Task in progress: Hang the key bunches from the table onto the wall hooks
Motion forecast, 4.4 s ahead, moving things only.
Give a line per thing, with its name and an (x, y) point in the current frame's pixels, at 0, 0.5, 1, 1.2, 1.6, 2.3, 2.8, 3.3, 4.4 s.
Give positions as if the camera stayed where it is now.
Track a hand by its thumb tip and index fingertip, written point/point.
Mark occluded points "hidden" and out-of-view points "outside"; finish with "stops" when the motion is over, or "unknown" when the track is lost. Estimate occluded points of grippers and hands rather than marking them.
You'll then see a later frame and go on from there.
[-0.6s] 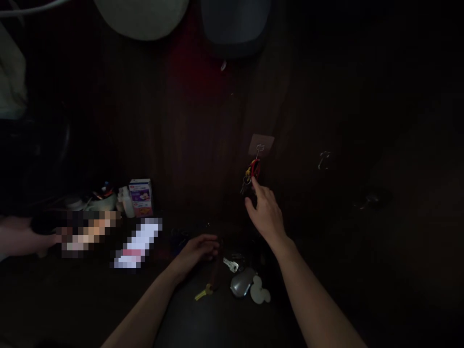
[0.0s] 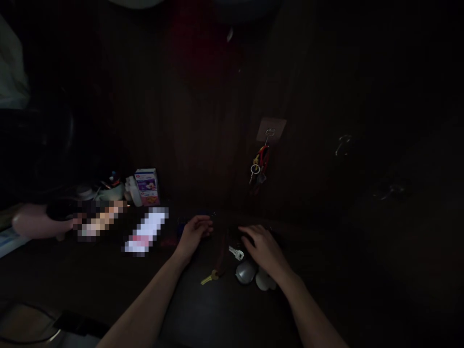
brass key with brown strap: (217, 267) (217, 267) (223, 260) (224, 257) (224, 241) (232, 242) (228, 235) (227, 235) (276, 209)
left hand: (210, 223)/(210, 219) (223, 249)/(226, 237) (224, 238)/(226, 238) (226, 234)/(225, 237) (227, 233)/(224, 234) (230, 237)/(230, 227) (220, 226)/(220, 226) (217, 222)/(217, 223) (217, 223)/(218, 226)
right hand: (244, 236)/(236, 228) (235, 248)/(225, 240) (235, 244)/(227, 239) (241, 235)/(235, 232) (235, 235)/(231, 230) (240, 231)/(236, 230) (226, 240)/(223, 231) (233, 233)/(230, 230) (271, 197)/(268, 198)

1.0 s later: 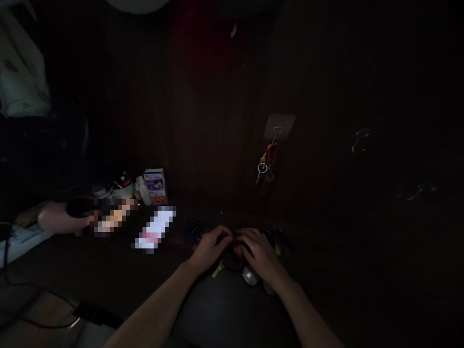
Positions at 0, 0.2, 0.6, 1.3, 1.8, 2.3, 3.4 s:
brass key with brown strap: (229, 261) (230, 257) (230, 241) (238, 242) (234, 235) (232, 236) (283, 209)
left hand: (230, 238)/(232, 239) (232, 234)/(232, 237) (233, 233)/(230, 234) (236, 237)/(236, 228) (226, 226)/(226, 226) (223, 222)/(223, 223) (223, 223)/(224, 227)
right hand: (241, 244)/(233, 240) (248, 236)/(242, 233) (242, 235)/(238, 231) (246, 232)/(242, 231) (232, 241)/(229, 231) (239, 234)/(236, 230) (278, 197)/(275, 198)

